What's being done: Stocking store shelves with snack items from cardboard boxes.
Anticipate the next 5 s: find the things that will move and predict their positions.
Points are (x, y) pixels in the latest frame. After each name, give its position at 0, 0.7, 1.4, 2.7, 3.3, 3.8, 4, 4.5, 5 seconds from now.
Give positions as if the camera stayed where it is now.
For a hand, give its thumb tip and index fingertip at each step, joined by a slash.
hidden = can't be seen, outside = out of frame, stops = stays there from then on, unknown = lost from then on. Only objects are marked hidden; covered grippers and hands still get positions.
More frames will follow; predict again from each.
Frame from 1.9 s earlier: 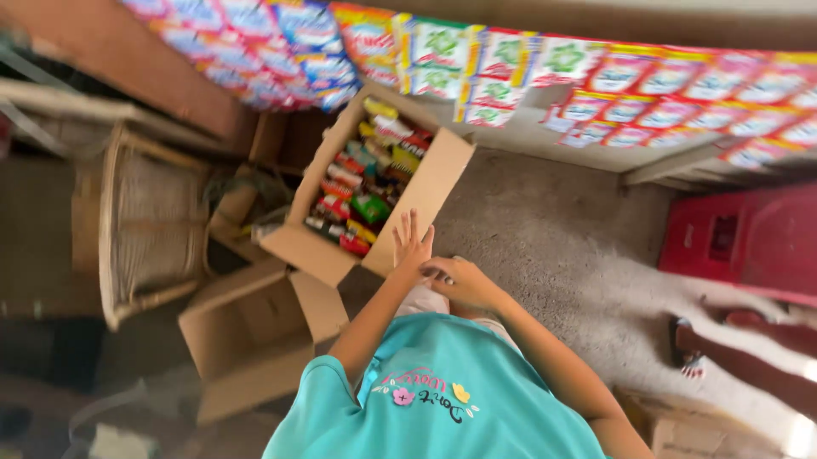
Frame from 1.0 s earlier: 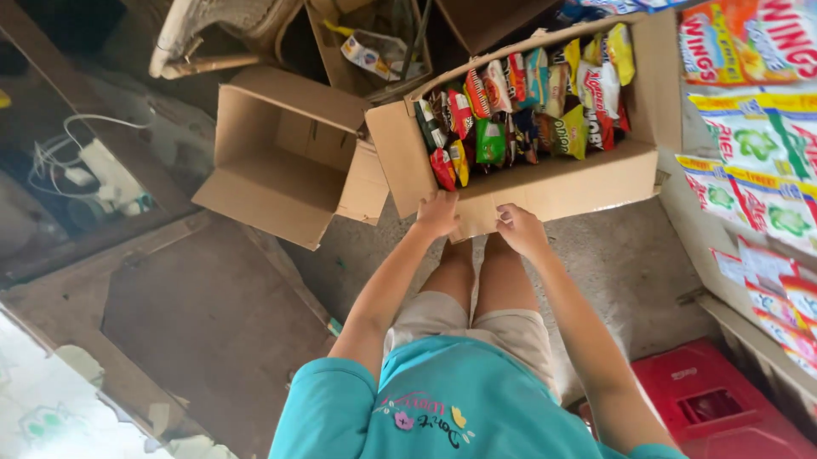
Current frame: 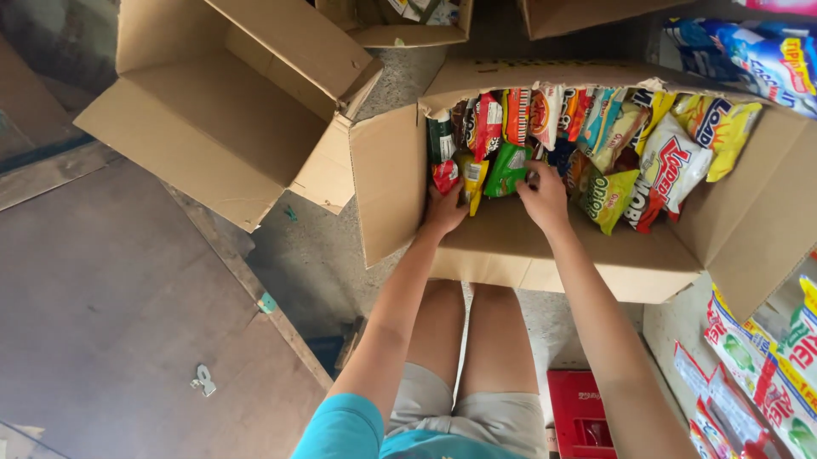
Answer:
red Choco Chum snack packet: (444, 175) (448, 173) (465, 172) (535, 206) (508, 203) (498, 200) (502, 204) (507, 196) (540, 177)
red Moby snack packet: (642, 207) (642, 207) (642, 207) (651, 162) (565, 160) (611, 166) (609, 167) (596, 188) (570, 228)
red Moby snack packet: hidden hidden hidden hidden (668, 140) (668, 140) (645, 145) (609, 169) (566, 189)
red snack packet with yellow lettering: (486, 124) (486, 124) (495, 108) (509, 135) stops
white Loaded snack packet: (671, 163) (671, 163) (671, 163) (671, 163) (641, 113) (615, 111) (615, 111) (607, 102) (667, 135)
left hand: (469, 206)/(459, 179) (479, 203)/(468, 173) (448, 206)/(464, 182) (529, 216)/(518, 186) (500, 197)/(493, 188) (492, 193)/(487, 188) (494, 198)/(489, 189) (505, 195)/(495, 189) (547, 249)/(544, 199)
right hand: (517, 182)/(525, 165) (494, 177)/(501, 166) (491, 139)/(515, 89) (627, 180)/(642, 169) (557, 181)/(558, 175) (622, 172)/(633, 162) (615, 167)/(632, 163) (619, 195)/(630, 195) (579, 224)/(588, 206)

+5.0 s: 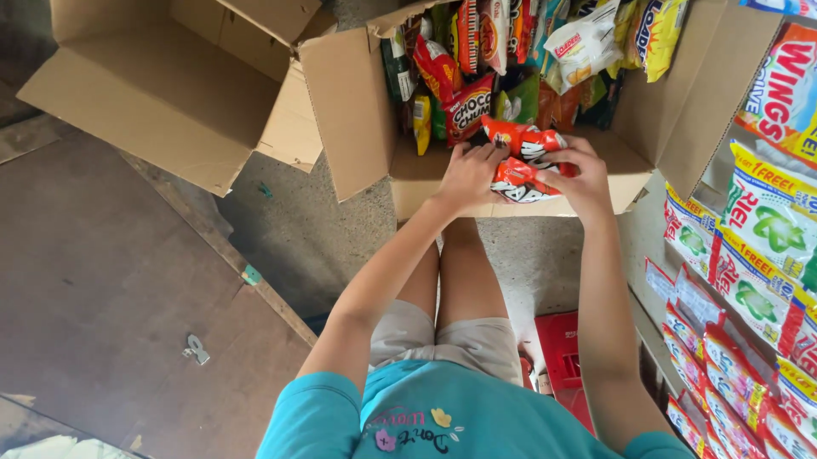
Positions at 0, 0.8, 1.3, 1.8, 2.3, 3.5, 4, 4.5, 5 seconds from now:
red Moby snack packet: (527, 181) (491, 199) (441, 270) outside outside outside outside outside outside
red Moby snack packet: (523, 138) (491, 157) (433, 211) (425, 320) outside outside outside stops
left hand: (506, 205)/(504, 152) (493, 212)/(480, 166) (464, 258)/(428, 208) (184, 416)/(166, 319) outside outside outside outside outside
right hand: (537, 177)/(547, 158) (541, 138)/(547, 131) (470, 266)/(463, 201) (542, 275)/(429, 223) (6, 263)/(45, 300) outside outside outside outside

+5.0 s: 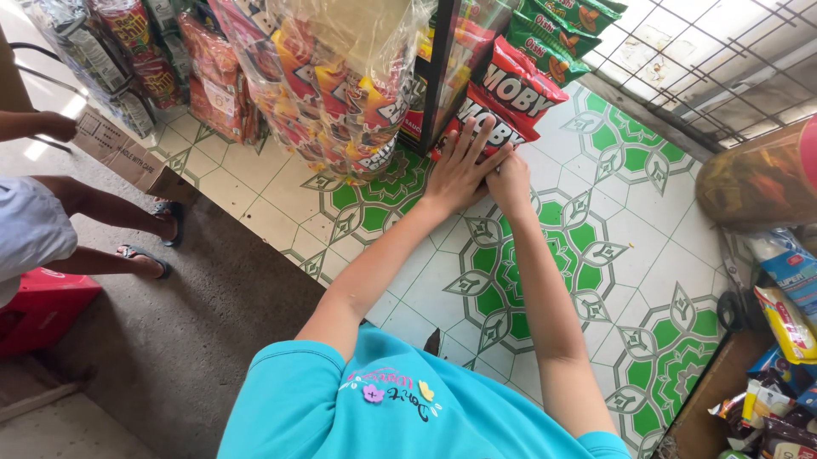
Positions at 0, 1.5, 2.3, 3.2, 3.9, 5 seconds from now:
red snack packet with yellow lettering: outside outside outside outside outside (401, 458)
left hand: (493, 175)/(511, 141) (404, 390)/(448, 369) outside (331, 436)/(349, 434) (345, 443)/(361, 442) outside/(370, 449)
right hand: (491, 162)/(487, 151) (399, 393)/(411, 386) outside outside outside (395, 454)/outside

